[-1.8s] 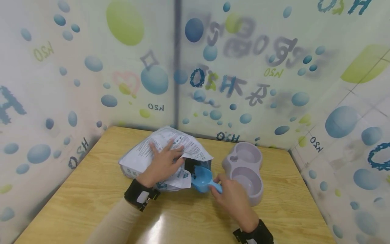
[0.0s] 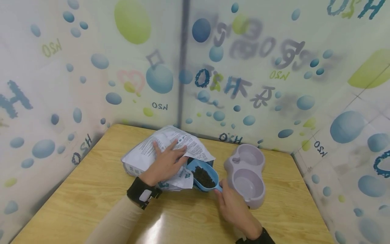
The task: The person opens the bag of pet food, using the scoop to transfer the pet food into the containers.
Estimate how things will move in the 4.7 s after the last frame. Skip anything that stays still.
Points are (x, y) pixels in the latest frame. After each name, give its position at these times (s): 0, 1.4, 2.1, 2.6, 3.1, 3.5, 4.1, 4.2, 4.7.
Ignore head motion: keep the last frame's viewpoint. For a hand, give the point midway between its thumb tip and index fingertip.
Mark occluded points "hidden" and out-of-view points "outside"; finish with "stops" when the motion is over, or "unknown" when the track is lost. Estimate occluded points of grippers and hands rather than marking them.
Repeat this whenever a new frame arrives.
blue plastic scoop: (206, 178) (252, 162) (262, 161) (261, 158) (262, 158) (261, 157) stops
right hand: (213, 190) (260, 172) (268, 168) (267, 165) (268, 164) stops

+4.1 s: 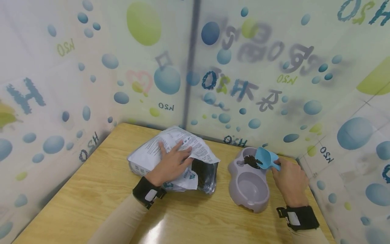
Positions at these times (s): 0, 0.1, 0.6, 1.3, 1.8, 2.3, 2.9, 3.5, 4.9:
blue plastic scoop: (266, 159) (266, 159) (265, 158) (247, 166) (235, 181) (223, 184) (219, 186) (217, 187) (214, 186)
right hand: (272, 165) (272, 165) (272, 165) (256, 176) (246, 187) (232, 189) (225, 188) (223, 189) (221, 191)

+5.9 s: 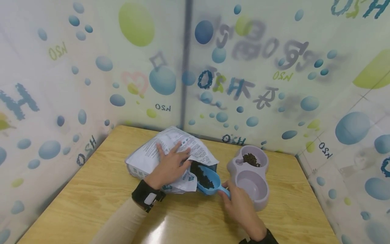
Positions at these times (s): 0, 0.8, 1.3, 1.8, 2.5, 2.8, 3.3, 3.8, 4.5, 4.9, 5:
blue plastic scoop: (210, 182) (212, 182) (214, 182) (220, 183) (236, 174) (240, 170) (251, 163) (261, 160) (266, 160) stops
right hand: (217, 191) (221, 193) (224, 194) (230, 195) (245, 185) (249, 180) (259, 175) (270, 170) (273, 168) stops

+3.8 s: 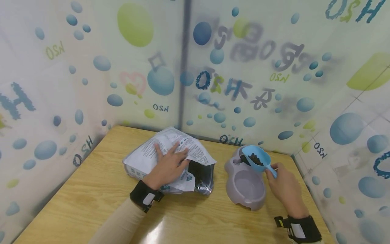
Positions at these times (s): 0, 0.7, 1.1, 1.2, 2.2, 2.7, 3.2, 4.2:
blue plastic scoop: (258, 160) (263, 160) (263, 160) (264, 160) (266, 157) (265, 157) (260, 157) (238, 178)
right hand: (267, 170) (270, 168) (270, 166) (269, 166) (273, 160) (272, 161) (267, 162) (246, 182)

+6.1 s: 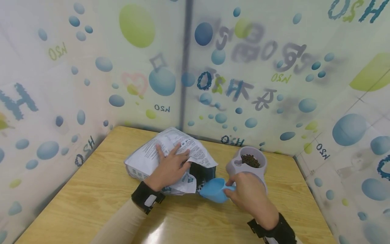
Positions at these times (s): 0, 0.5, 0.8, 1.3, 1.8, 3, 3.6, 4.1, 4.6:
right hand: (222, 189) (221, 191) (219, 191) (217, 190) (217, 191) (220, 196) stops

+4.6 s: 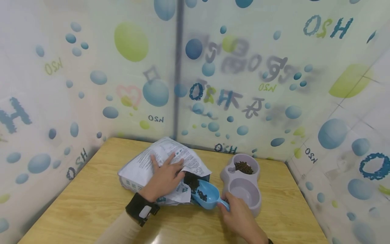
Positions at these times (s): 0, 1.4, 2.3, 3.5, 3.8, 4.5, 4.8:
blue plastic scoop: (208, 196) (208, 193) (218, 193) (250, 168) (256, 167) (260, 166) (261, 165)
right hand: (216, 205) (218, 205) (229, 204) (258, 178) (264, 175) (266, 172) (265, 170)

